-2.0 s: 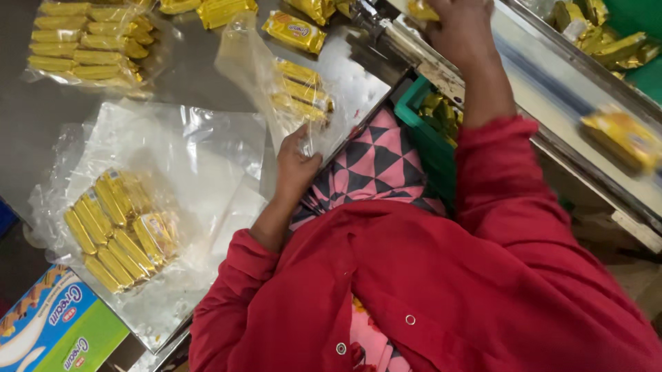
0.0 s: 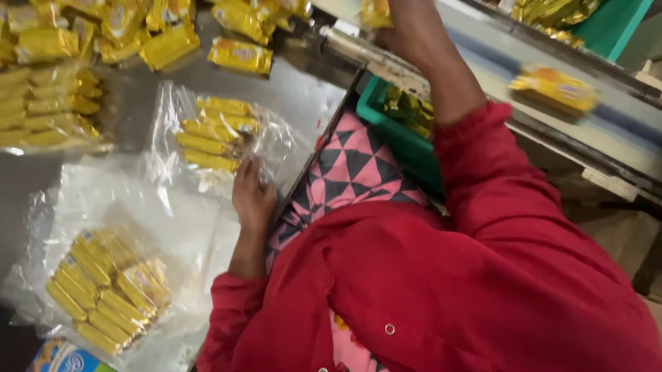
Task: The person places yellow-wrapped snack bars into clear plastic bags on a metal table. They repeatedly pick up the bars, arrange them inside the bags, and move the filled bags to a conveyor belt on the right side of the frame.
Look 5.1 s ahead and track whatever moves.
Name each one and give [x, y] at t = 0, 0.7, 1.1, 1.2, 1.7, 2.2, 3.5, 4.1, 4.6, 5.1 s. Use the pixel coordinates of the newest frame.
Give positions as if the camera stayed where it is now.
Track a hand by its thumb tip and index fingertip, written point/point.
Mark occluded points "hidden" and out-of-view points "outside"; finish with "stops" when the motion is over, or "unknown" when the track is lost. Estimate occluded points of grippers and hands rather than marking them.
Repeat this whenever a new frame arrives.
clear plastic bag of snack bars: [219, 136] [220, 139] [213, 146] [218, 145] [225, 136] [225, 137] [213, 142] [173, 115] [138, 92] [138, 92]
clear plastic bag of snack bars: hidden hidden hidden hidden hidden hidden hidden [225, 155] [240, 134] [242, 134]
bunch of yellow snack bars: [375, 12] [356, 6] [301, 135] [290, 150] [267, 131] [267, 131] [244, 126] hidden hidden hidden
bunch of yellow snack bars: hidden hidden hidden hidden [436, 37] [388, 11] hidden hidden hidden hidden
left hand: [265, 181]/[256, 156] [263, 184]/[250, 159] [284, 186]/[278, 153] [289, 187]/[286, 155] [281, 183]/[265, 153] [281, 182]/[258, 155] [262, 186]/[245, 173] [272, 187]/[259, 184] [271, 158]/[269, 154] [266, 160]/[262, 157]
right hand: [383, 36]/outside [366, 38]/outside [305, 159]/[305, 126] [298, 160]/[297, 126] [313, 101]/[312, 62] [392, 41]/outside [284, 162]/[280, 144] [275, 155]/[256, 137] [337, 92]/[326, 60] [438, 54]/[445, 21]

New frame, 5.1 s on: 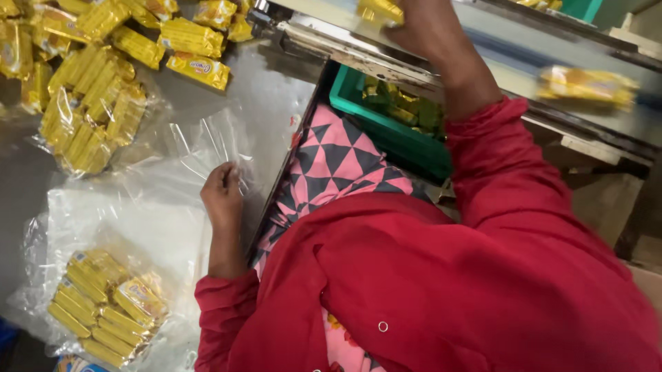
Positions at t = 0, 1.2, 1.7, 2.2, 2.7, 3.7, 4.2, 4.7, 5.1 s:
clear plastic bag of snack bars: [207, 150] [197, 163] [198, 145] [228, 133] [230, 132] [215, 123] [211, 123] [209, 122] [222, 126]
bunch of yellow snack bars: [381, 10] [267, 172] [226, 154] [233, 134] [233, 134] [198, 139] stops
bunch of yellow snack bars: hidden hidden hidden [427, 39] [349, 16] [218, 99] [216, 108] stops
bunch of yellow snack bars: hidden hidden hidden hidden hidden hidden hidden outside [306, 93]
left hand: [235, 172]/[231, 170] [234, 197]/[210, 174] [233, 183]/[218, 167] [254, 178]/[237, 162] [242, 190]/[240, 175] [258, 173]/[253, 156] [251, 172]/[238, 158] [249, 180]/[251, 161] [239, 176]/[230, 160]
right hand: [389, 44]/[391, 8] [269, 163]/[249, 139] [238, 160]/[234, 138] [338, 70]/[316, 36] [361, 40]/outside [248, 160]/[239, 150] unknown

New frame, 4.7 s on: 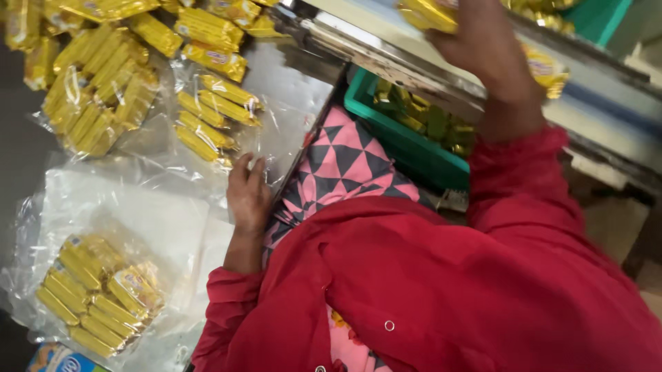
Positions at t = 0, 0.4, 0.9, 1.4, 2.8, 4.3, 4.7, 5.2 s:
clear plastic bag of snack bars: [222, 116] [232, 123] [218, 113] [232, 127] [46, 112] stops
clear plastic bag: hidden hidden hidden hidden [190, 162] [188, 181] [217, 159] [205, 153]
bunch of yellow snack bars: [428, 13] [326, 99] [254, 109] [261, 127] hidden hidden hidden hidden
bunch of yellow snack bars: hidden hidden hidden hidden hidden [421, 22] [240, 142] [265, 169]
left hand: [257, 178]/[261, 160] [248, 174]/[240, 157] [279, 166]/[279, 147] [278, 178]/[261, 151] [253, 193]/[243, 191] [219, 188]/[214, 195] [253, 181]/[238, 159] [248, 192]/[221, 170]
right hand: [438, 38]/outside [365, 119]/[328, 76] [272, 131]/[272, 104] outside [236, 125]/[212, 110] [438, 58]/outside [247, 149]/[242, 117] [273, 167]/[247, 148]

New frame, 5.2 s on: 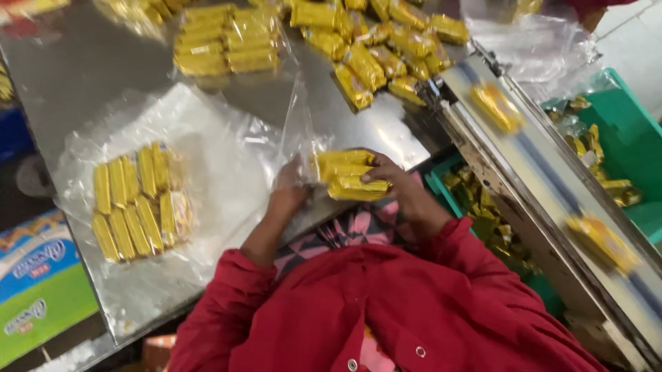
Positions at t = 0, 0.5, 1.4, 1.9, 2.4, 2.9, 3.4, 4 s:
clear plastic bag: [300, 134] [310, 159] [329, 119] [333, 123] [339, 118] [336, 118] [330, 114] [319, 121]
bunch of yellow snack bars: [352, 174] [300, 162] [333, 120] [339, 122] [339, 122] [339, 122] [339, 122] [323, 113]
bunch of yellow snack bars: hidden hidden hidden [459, 78] [422, 81] [438, 111] [514, 141] [316, 143]
left hand: [311, 184]/[302, 155] [325, 186]/[319, 164] [330, 173]/[333, 151] [330, 173]/[326, 157] [323, 171]/[330, 153] [327, 170]/[326, 148] [317, 175]/[320, 141] [340, 179]/[355, 150]
right hand: [359, 176]/[342, 149] [317, 174]/[311, 150] [358, 150]/[364, 148] [457, 83]/[462, 80] [411, 98]/[432, 77] [430, 137]/[442, 113] [504, 145]/[519, 129] [339, 166]/[340, 144]

